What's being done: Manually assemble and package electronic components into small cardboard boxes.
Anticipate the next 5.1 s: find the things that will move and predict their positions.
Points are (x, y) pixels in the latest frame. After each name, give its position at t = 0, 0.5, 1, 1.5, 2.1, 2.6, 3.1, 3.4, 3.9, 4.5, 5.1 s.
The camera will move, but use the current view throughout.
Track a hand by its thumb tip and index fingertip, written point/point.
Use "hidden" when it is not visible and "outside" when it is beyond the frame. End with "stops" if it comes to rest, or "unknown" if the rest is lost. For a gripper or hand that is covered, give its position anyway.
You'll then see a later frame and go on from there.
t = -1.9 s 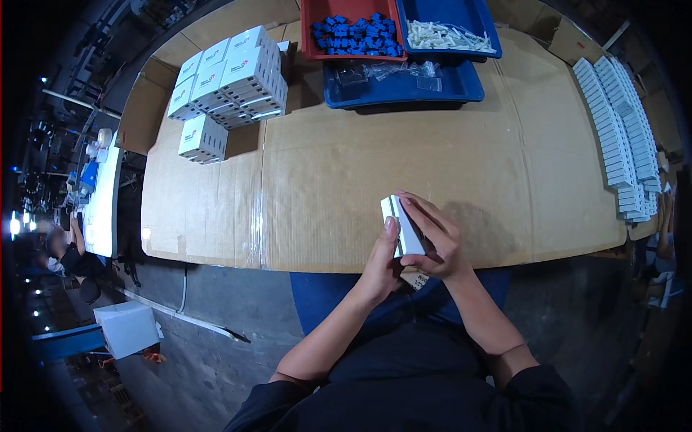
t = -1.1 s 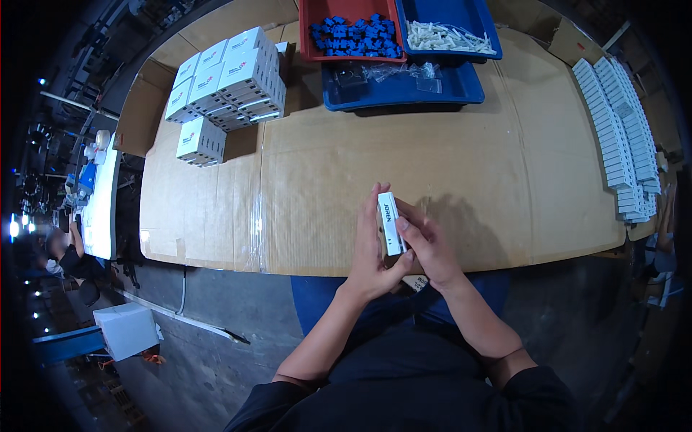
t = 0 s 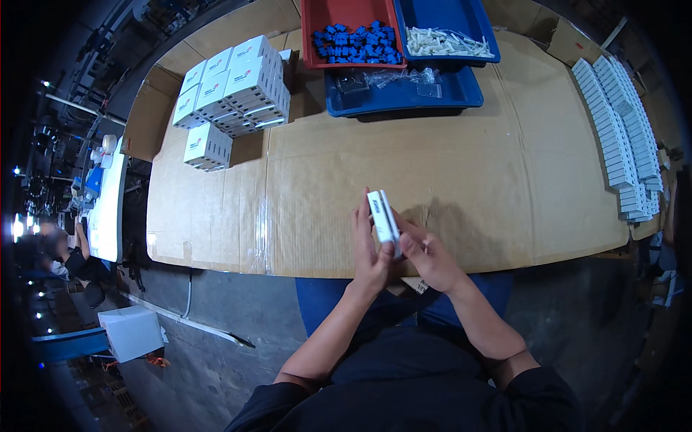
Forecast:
white plastic socket box base: (379, 217) (391, 228) (394, 231) (394, 234) (402, 226) (383, 245) (369, 220) (384, 227) (400, 228) (411, 233) (413, 232)
white square socket box cover: (390, 216) (410, 242) (404, 230) (399, 222) (396, 230) (392, 238) (385, 225) (402, 225) (415, 233) (429, 229) (429, 227)
left hand: (394, 243)/(363, 192) (384, 224)/(417, 224) (386, 214)/(418, 224) (367, 207)/(411, 218) (415, 256)/(384, 194) (397, 277)/(367, 209) (367, 233)/(368, 196) (354, 205)/(394, 204) (393, 216)/(425, 215) (398, 221)/(431, 218) (412, 226)/(418, 207)
right hand: (395, 241)/(387, 216) (397, 277)/(404, 216) (414, 225)/(397, 215) (437, 206)/(412, 206) (417, 233)/(404, 210) (391, 250)/(383, 222) (384, 260)/(388, 216) (396, 261)/(409, 206) (416, 258)/(404, 208) (447, 248)/(414, 209) (437, 251)/(419, 205)

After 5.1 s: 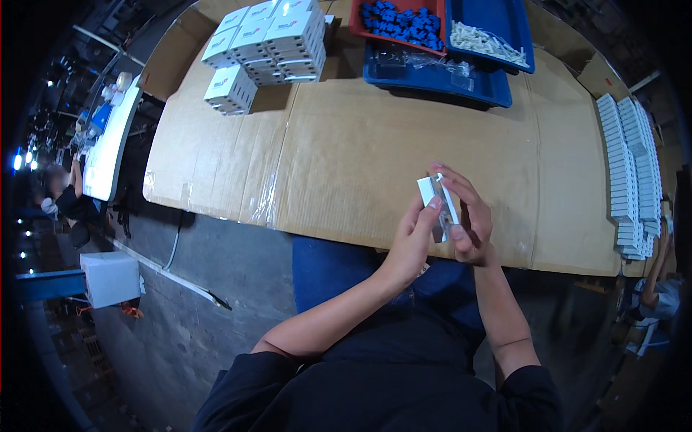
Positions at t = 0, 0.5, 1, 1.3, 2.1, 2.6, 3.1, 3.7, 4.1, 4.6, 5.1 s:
white plastic socket box base: (431, 205) (415, 201) (393, 197) (396, 195) (407, 174) (403, 156) (392, 175) stops
white square socket box cover: (449, 202) (427, 197) (407, 192) (411, 192) (466, 183) (464, 164) (462, 183) stops
small clear plastic bag: hidden hidden hidden hidden (464, 80) (464, 80) (464, 80) (466, 75) (448, 168) (436, 180) (436, 191)
left hand: (431, 199)/(436, 185) (428, 234)/(400, 169) (390, 218)/(384, 173) (390, 210)/(388, 173) (401, 206)/(410, 178) (417, 205)/(412, 173) (407, 226)/(403, 195) (399, 219)/(394, 191) (440, 168)/(437, 157) (430, 177)/(428, 179) (435, 212)/(438, 176)
right hand: (456, 224)/(444, 177) (420, 204)/(419, 177) (401, 205)/(390, 211) (405, 201)/(394, 207) (452, 209)/(454, 188) (433, 195)/(446, 169) (481, 125)/(482, 123) (474, 80)/(477, 74) (466, 167)/(465, 164) (445, 187)/(449, 176) (441, 194)/(446, 186)

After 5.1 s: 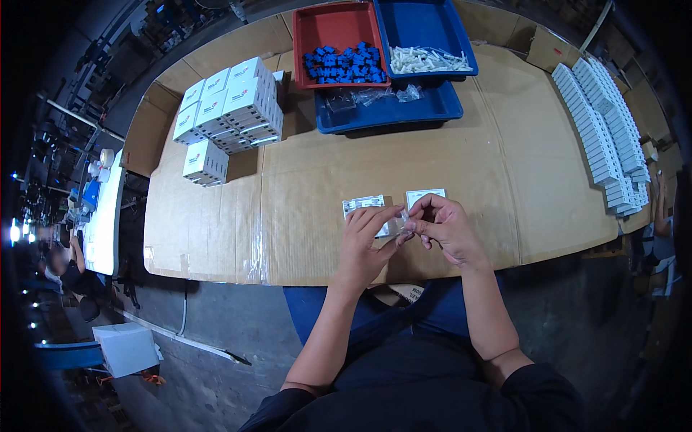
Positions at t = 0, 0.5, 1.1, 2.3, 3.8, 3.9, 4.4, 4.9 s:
small clear plastic bag: (403, 221) (400, 222) (399, 221) (392, 220) (393, 249) stops
left hand: (408, 240)/(401, 207) (406, 238)/(397, 210) (392, 224)/(391, 220) (397, 234)/(389, 205) (383, 237)/(406, 242) (385, 236)/(409, 242) (389, 239)/(413, 247) (391, 237)/(415, 244)
right hand: (410, 222)/(412, 213) (411, 223)/(412, 216) (411, 223)/(413, 215) (403, 223)/(397, 219) (420, 66)/(414, 66) (419, 65)/(413, 66) (431, 58)/(427, 58) (423, 63)/(421, 61)

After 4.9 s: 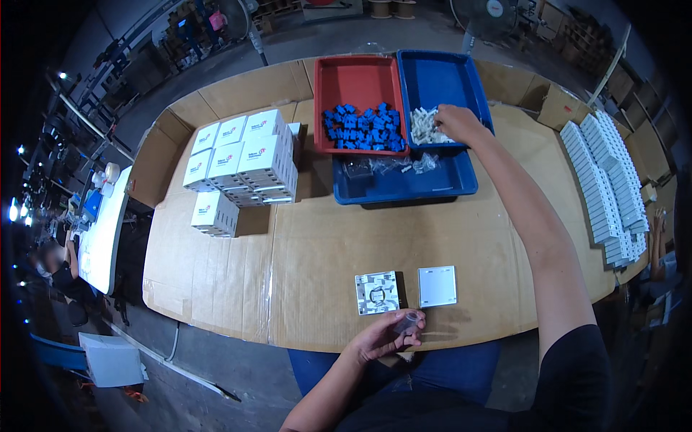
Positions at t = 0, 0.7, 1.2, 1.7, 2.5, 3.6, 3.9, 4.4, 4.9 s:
white plastic wall plug: (437, 122) (457, 236) (422, 302) (417, 313) hidden hidden hidden hidden hidden
white plastic wall plug: hidden hidden hidden hidden hidden (422, 141) (450, 132) (427, 304) (416, 315)
right hand: (441, 126)/(439, 124) (458, 235)/(454, 233) (427, 302)/(424, 295) (426, 310)/(421, 306) (408, 325)/(405, 322) (424, 145)/(424, 138) (449, 138)/(448, 133) (435, 303)/(435, 295) (427, 314)/(421, 306)

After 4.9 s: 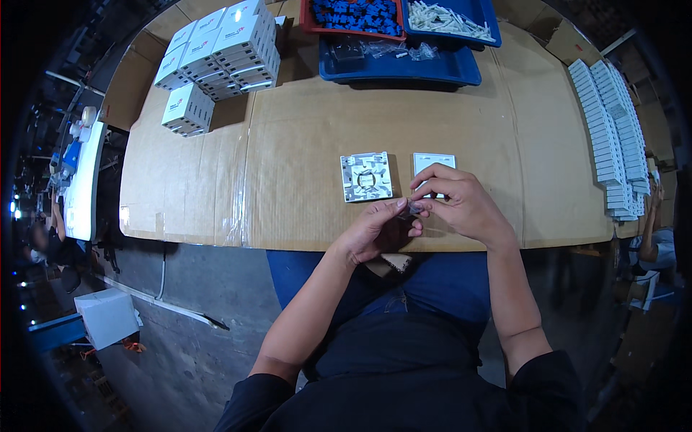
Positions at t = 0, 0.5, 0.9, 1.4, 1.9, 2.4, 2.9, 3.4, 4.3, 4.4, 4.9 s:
small metal screw: hidden hidden hidden hidden hidden hidden hidden (467, 23) (415, 193) (416, 197) hidden
right hand: (425, 205)/(418, 194) (412, 211)/(405, 211) (414, 214)/(411, 201) (408, 213)/(408, 202) (430, 188)/(424, 180) (484, 25)/(481, 23) (475, 28)/(472, 28) (472, 25)/(473, 24) (426, 198)/(424, 189) (429, 199)/(424, 190) (414, 205)/(407, 205)

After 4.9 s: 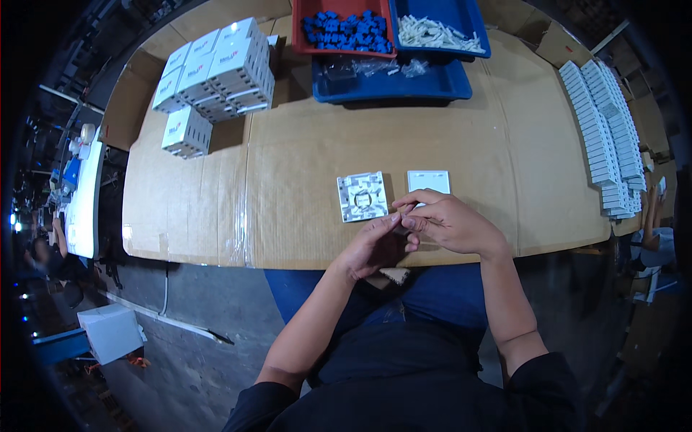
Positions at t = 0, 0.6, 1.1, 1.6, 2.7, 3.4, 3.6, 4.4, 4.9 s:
small metal screw: hidden hidden hidden (452, 25) (407, 220) hidden hidden hidden hidden
right hand: (408, 223)/(402, 223) (467, 50)/(462, 44) (455, 32)/(452, 30) (457, 27)/(459, 21) (420, 222)/(417, 214) (407, 224)/(399, 220) (419, 213)/(407, 209) (419, 211)/(414, 211) (419, 206)/(414, 210)

